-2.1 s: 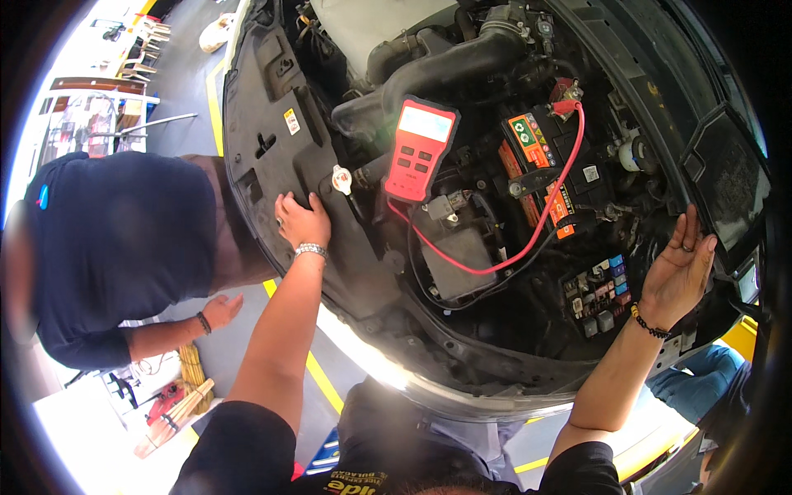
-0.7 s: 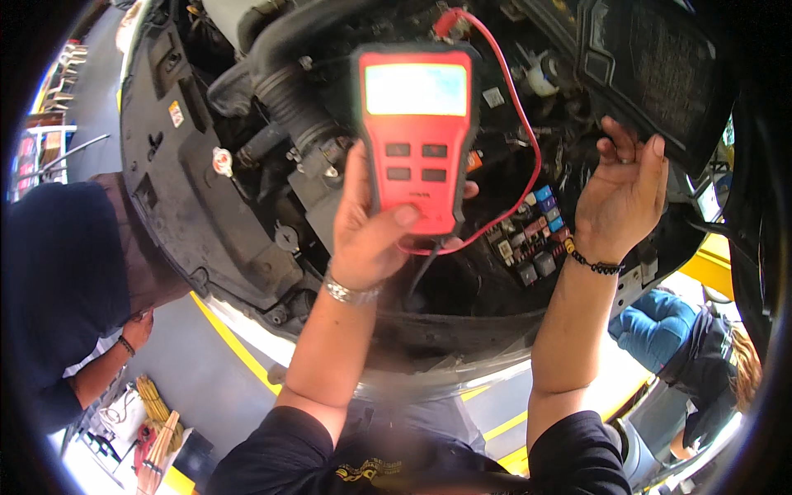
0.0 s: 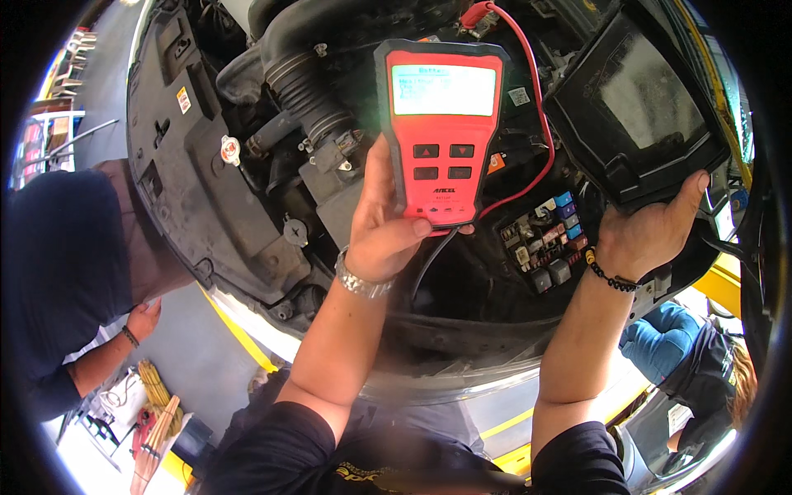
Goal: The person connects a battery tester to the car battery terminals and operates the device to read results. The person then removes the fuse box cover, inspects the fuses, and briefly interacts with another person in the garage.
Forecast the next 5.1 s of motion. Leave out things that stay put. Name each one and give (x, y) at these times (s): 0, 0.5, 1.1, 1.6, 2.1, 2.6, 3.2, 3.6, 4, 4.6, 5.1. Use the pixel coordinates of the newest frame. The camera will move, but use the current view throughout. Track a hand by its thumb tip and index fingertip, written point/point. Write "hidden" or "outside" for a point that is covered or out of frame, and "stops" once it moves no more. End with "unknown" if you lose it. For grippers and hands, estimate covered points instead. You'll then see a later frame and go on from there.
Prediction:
red battery tester: (442, 135) (458, 137) (319, 121) (297, 119) (380, 126) (422, 120) (433, 136) (446, 138) (446, 142) (448, 141) (460, 147)
black fuse box cover: (637, 109) (640, 105) (691, 113) (676, 113) (681, 111) (691, 107) stops
left hand: (427, 231)/(399, 115) (440, 225)/(402, 117) (362, 192)/(350, 118) (364, 197)/(348, 120) (397, 198)/(355, 118) (409, 196)/(359, 120) (427, 212)/(373, 125) (440, 217)/(377, 125) (439, 222)/(382, 125) (432, 224)/(387, 129) (452, 242)/(395, 130)
right hand: (700, 179)/(687, 150) (704, 180)/(686, 147) (694, 169)/(682, 153) (679, 150)/(665, 137) (681, 156)/(670, 145) (688, 174)/(680, 156) (428, 225)/(484, 109) (431, 209)/(484, 113) (433, 209)/(484, 113) (432, 210)/(501, 104) (412, 237)/(432, 128)

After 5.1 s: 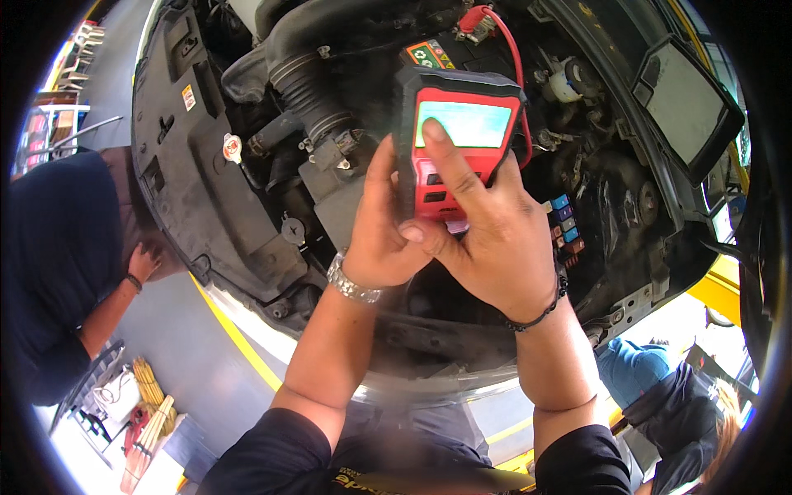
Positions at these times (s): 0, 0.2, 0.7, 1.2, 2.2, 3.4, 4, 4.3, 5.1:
red battery tester: (458, 151) (445, 149) (433, 151) (427, 149) (455, 160) (448, 161) stops
left hand: (447, 238)/(393, 128) (440, 233)/(391, 132) (434, 230)/(376, 131) (428, 224)/(385, 133) (434, 234)/(405, 140) (430, 239)/(408, 138) (429, 233)/(403, 137) (424, 235)/(402, 141) (431, 235)/(395, 136)
right hand: (407, 232)/(428, 124) (412, 233)/(436, 127) (417, 225)/(497, 106) (435, 211)/(505, 111) (427, 227)/(441, 144) (417, 235)/(457, 140) (419, 234)/(457, 138) (420, 235)/(457, 140) (414, 241)/(443, 148)

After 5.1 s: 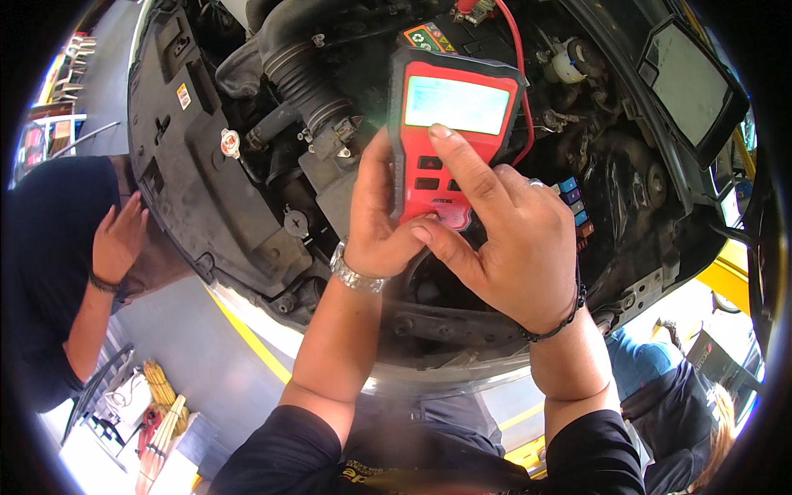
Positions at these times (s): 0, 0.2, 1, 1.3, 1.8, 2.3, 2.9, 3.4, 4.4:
right hand: (420, 229)/(446, 130) (426, 228)/(440, 138) (459, 202)/(499, 117) (460, 200)/(496, 121) (441, 214)/(487, 126) (437, 217)/(445, 136) (434, 217)/(441, 134) (429, 224)/(454, 130) (425, 229)/(458, 128)

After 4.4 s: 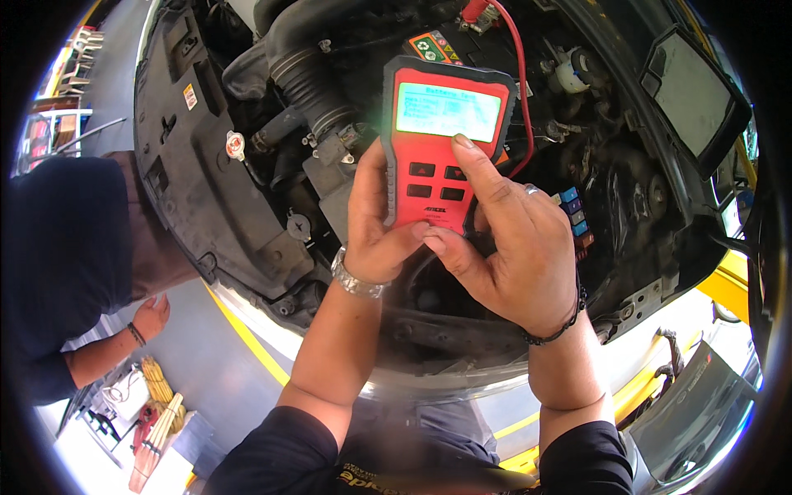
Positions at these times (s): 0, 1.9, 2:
red battery tester: (443, 148) (191, 192) (191, 194)
left hand: (428, 228)/(397, 132) (194, 196)/(199, 192) (192, 197)/(197, 193)
right hand: (425, 237)/(461, 138) (659, 191)/(673, 170) (653, 191)/(667, 169)

